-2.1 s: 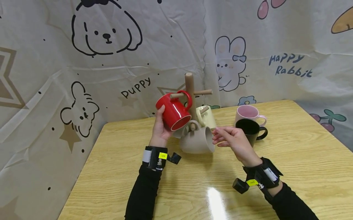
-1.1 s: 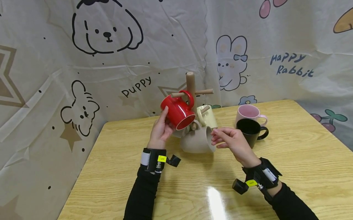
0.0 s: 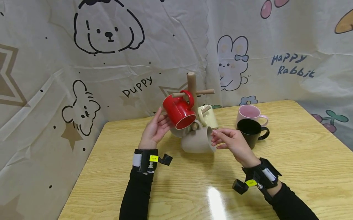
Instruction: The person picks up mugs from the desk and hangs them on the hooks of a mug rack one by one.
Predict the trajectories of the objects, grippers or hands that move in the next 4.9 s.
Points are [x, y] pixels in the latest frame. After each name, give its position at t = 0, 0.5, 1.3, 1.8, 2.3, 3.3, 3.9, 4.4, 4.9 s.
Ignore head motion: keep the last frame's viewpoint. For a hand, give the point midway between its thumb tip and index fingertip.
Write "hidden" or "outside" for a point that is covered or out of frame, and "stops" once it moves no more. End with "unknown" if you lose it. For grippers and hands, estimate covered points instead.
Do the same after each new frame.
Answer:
left hand: [162, 111] [148, 116] [142, 124] [149, 136] [154, 140] stops
right hand: [208, 132] [208, 132] [207, 133] [215, 102] [187, 80] [184, 83] [184, 82] [181, 83] [182, 84]

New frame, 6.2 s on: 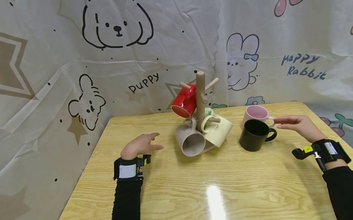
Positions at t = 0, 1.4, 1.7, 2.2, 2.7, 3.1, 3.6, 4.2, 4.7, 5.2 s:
black mug: [254, 135] [255, 134] [257, 129] [246, 131] [222, 135] [206, 140] [204, 143] [207, 168] [204, 165] [226, 155]
right hand: [267, 122] [267, 128] [269, 124] [259, 121] [235, 126] [224, 128] [220, 131] [205, 143] [200, 164] [225, 146]

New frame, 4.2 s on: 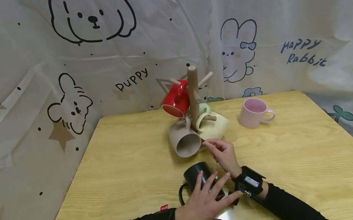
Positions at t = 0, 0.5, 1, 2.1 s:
black mug: [200, 178] [199, 177] [220, 168] [218, 125]
left hand: [231, 205] [221, 200] [227, 183] [185, 113]
right hand: [200, 144] [195, 167] [221, 150] [221, 113]

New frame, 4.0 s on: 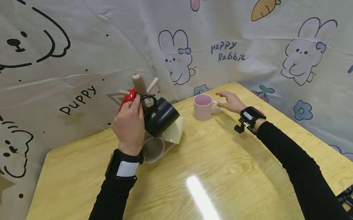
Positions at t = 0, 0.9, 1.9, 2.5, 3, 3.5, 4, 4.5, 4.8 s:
wooden mug rack: [142, 90] [142, 90] [142, 90] [142, 90] [140, 100] [140, 103] [139, 103] [133, 80] [138, 79]

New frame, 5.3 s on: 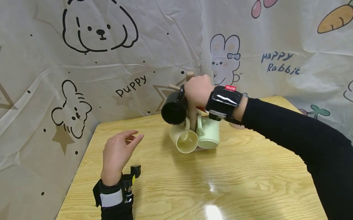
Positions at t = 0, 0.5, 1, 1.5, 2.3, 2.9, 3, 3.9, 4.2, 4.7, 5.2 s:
pink mug: [237, 125] [237, 125] [237, 125] [242, 113] [260, 107] [235, 135] [228, 139] [196, 151] [194, 150] [200, 147] [203, 146]
left hand: [138, 132] [139, 133] [140, 134] [139, 135] [139, 135] [140, 135] [140, 135] [155, 137] [174, 139] [194, 139] [195, 137]
right hand: [187, 96] [219, 94] [246, 113] [246, 116] [260, 115] [236, 131] [232, 134] [206, 148] [205, 147] [209, 143] [209, 140]

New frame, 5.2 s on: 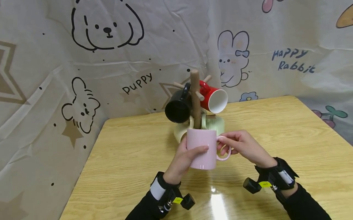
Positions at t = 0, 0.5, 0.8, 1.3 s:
pink mug: [201, 149] [197, 134] [192, 122] [189, 117]
left hand: [199, 137] [193, 123] [187, 113] [184, 109]
right hand: [212, 140] [224, 125] [228, 123] [229, 123]

